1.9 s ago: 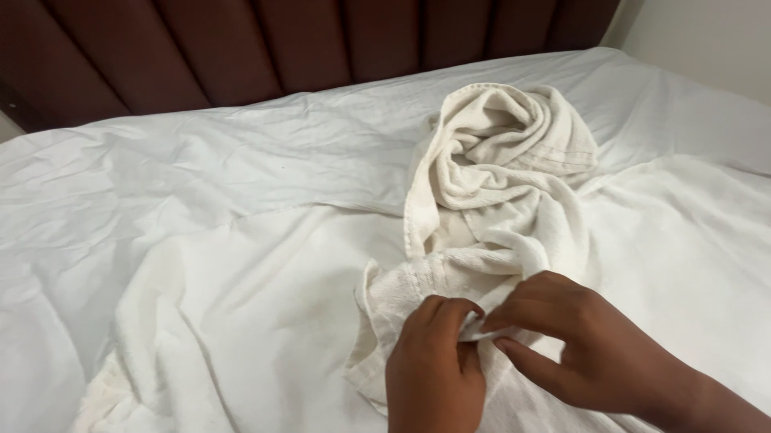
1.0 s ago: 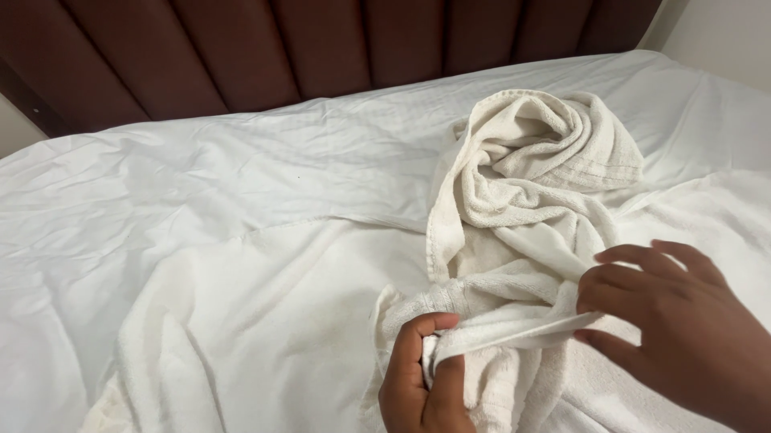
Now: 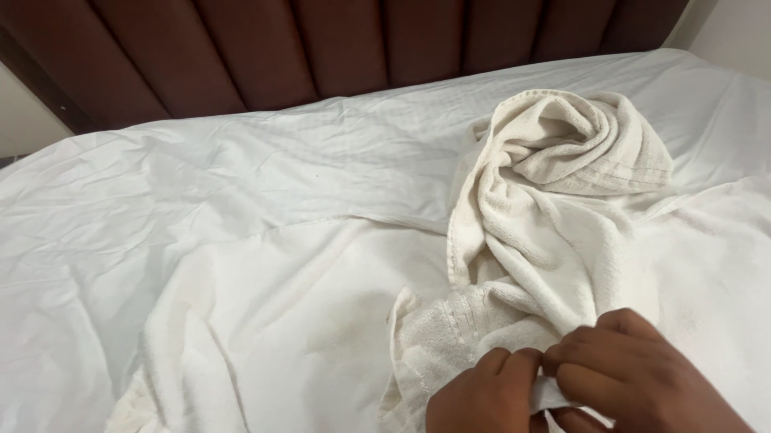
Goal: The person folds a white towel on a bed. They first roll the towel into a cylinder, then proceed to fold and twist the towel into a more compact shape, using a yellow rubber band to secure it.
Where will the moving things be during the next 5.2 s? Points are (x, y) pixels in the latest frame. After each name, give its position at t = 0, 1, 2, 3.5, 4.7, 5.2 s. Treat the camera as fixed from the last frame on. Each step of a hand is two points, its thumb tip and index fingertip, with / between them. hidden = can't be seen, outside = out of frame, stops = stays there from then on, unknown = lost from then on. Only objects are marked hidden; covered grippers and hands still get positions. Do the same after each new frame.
crumpled white towel with yellow tie: (542, 247) (533, 255) (530, 260) (540, 281) (554, 285) (542, 287)
left hand: (539, 424)/(533, 360) (497, 394)/(478, 316) outside/(568, 429) (547, 412)/(537, 384) (498, 371)/(474, 296) (533, 376)/(501, 319)
right hand: (556, 407)/(578, 391) (620, 334)/(618, 328) (628, 322)/(590, 295) (621, 348)/(592, 321) (643, 296)/(630, 262) (574, 403)/(543, 374)

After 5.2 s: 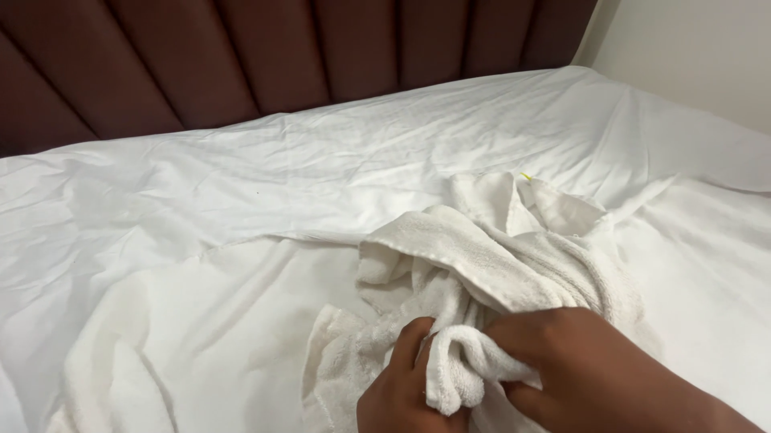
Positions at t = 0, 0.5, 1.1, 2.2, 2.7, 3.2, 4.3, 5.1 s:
crumpled white towel with yellow tie: (482, 289) (486, 295) (533, 319) (520, 308) (570, 301) (593, 290) (643, 240) (609, 236)
left hand: (481, 374)/(448, 322) (470, 392)/(457, 327) (445, 369)/(438, 314) (508, 380)/(494, 349) unknown
right hand: (512, 396)/(484, 372) (572, 309)/(571, 296) (717, 278)/(720, 272) (683, 309)/(653, 280) outside (758, 226)/(743, 223) (692, 251)/(684, 239) (696, 228)/(689, 236)

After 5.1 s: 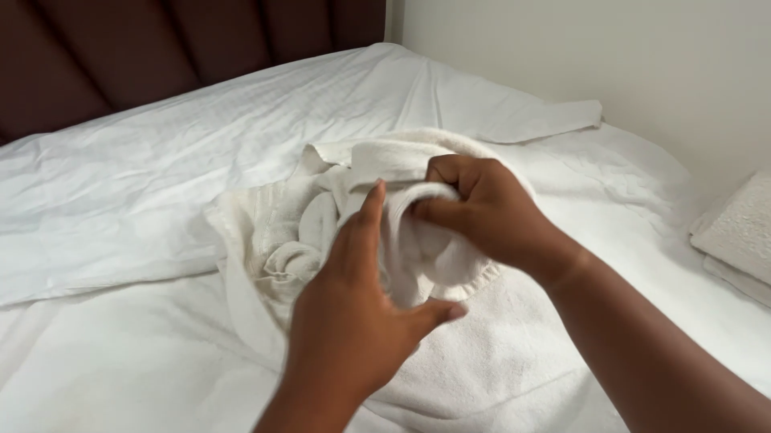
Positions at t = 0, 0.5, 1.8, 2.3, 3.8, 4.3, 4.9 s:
crumpled white towel with yellow tie: (349, 223) (349, 235) (326, 258) (337, 260) (309, 272) (360, 254) (367, 250)
left hand: (460, 311)/(387, 169) (327, 252)/(317, 215) (427, 304)/(405, 254) (333, 246)/(337, 224) (91, 247)/(104, 256) (207, 193)/(217, 230) (253, 157)/(253, 164)
right hand: (417, 199)/(418, 206) (444, 237)/(439, 229) (396, 256)/(401, 240) (432, 286)/(440, 267) (496, 148)/(504, 144) (555, 143)/(574, 151) (513, 147)/(527, 114)

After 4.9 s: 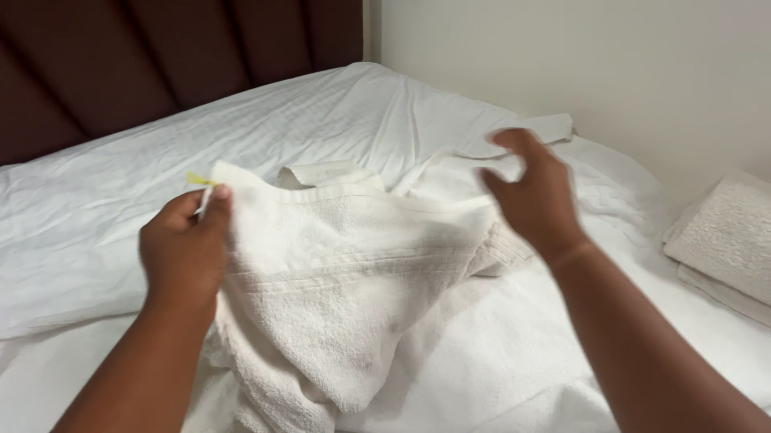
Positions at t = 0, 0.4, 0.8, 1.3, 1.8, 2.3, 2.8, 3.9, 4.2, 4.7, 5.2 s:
crumpled white towel with yellow tie: (343, 277) (343, 289) (349, 280) (358, 274) (355, 274) (352, 271) (346, 259) (335, 269) (332, 266) (333, 268) (338, 273)
left hand: (225, 191)/(227, 197) (378, 224)/(385, 208) (369, 259)/(368, 237) (273, 258)/(260, 263) (370, 231)/(369, 242) (295, 290)/(298, 249) (183, 252)/(172, 233) (297, 325)/(282, 282) (340, 337)/(338, 316) (287, 350)/(269, 340) (301, 365)/(245, 332)
right hand: (480, 172)/(491, 140) (384, 225)/(383, 182) (446, 171)/(454, 173) (542, 134)/(557, 142) (413, 236)/(429, 226) (417, 215)/(431, 218) (493, 135)/(498, 139) (369, 265)/(348, 228) (354, 315)/(311, 288) (359, 290)/(343, 275) (386, 284)/(387, 264)

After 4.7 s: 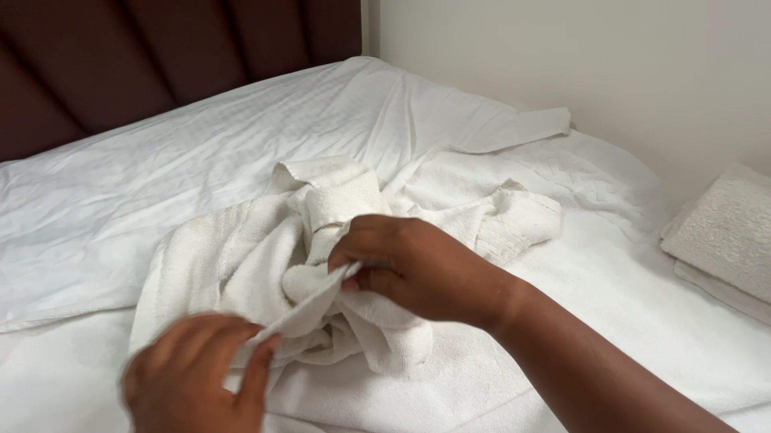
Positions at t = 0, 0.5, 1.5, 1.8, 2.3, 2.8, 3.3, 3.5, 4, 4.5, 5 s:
crumpled white towel with yellow tie: (325, 265) (334, 270) (240, 311) (226, 339) (220, 359) (213, 342) (221, 344) (211, 352) (216, 348) (199, 354) (211, 340)
left hand: (281, 346)/(264, 336) (297, 361)/(242, 328) outside outside outside outside outside outside outside outside/(90, 428) outside
right hand: (349, 286)/(333, 272) (381, 280)/(382, 260) (324, 299)/(309, 280) (333, 356)/(317, 329) outside outside outside outside outside (276, 374)/(251, 369) (311, 306)/(306, 279)

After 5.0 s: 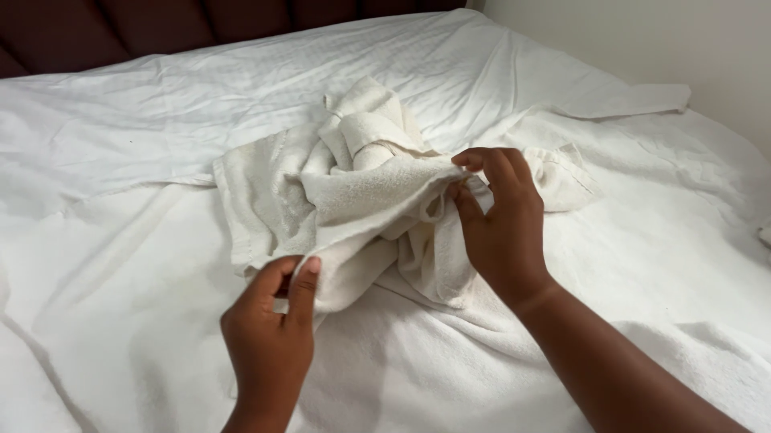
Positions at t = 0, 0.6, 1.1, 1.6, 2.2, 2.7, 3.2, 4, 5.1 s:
left hand: (313, 264)/(306, 263) (346, 290)/(344, 285) (337, 280)/(328, 274) (346, 297)/(325, 262) (315, 260)/(319, 268) (356, 285)/(356, 262) (299, 276)/(288, 267) (314, 255)/(316, 264) (312, 321)/(296, 259)
right hand: (453, 190)/(459, 164) (355, 295)/(333, 261) (420, 212)/(411, 199) (445, 188)/(438, 186) (351, 299)/(369, 280) (362, 299)/(355, 278) (434, 190)/(441, 188) (382, 233)/(394, 190) (498, 138)/(507, 132)

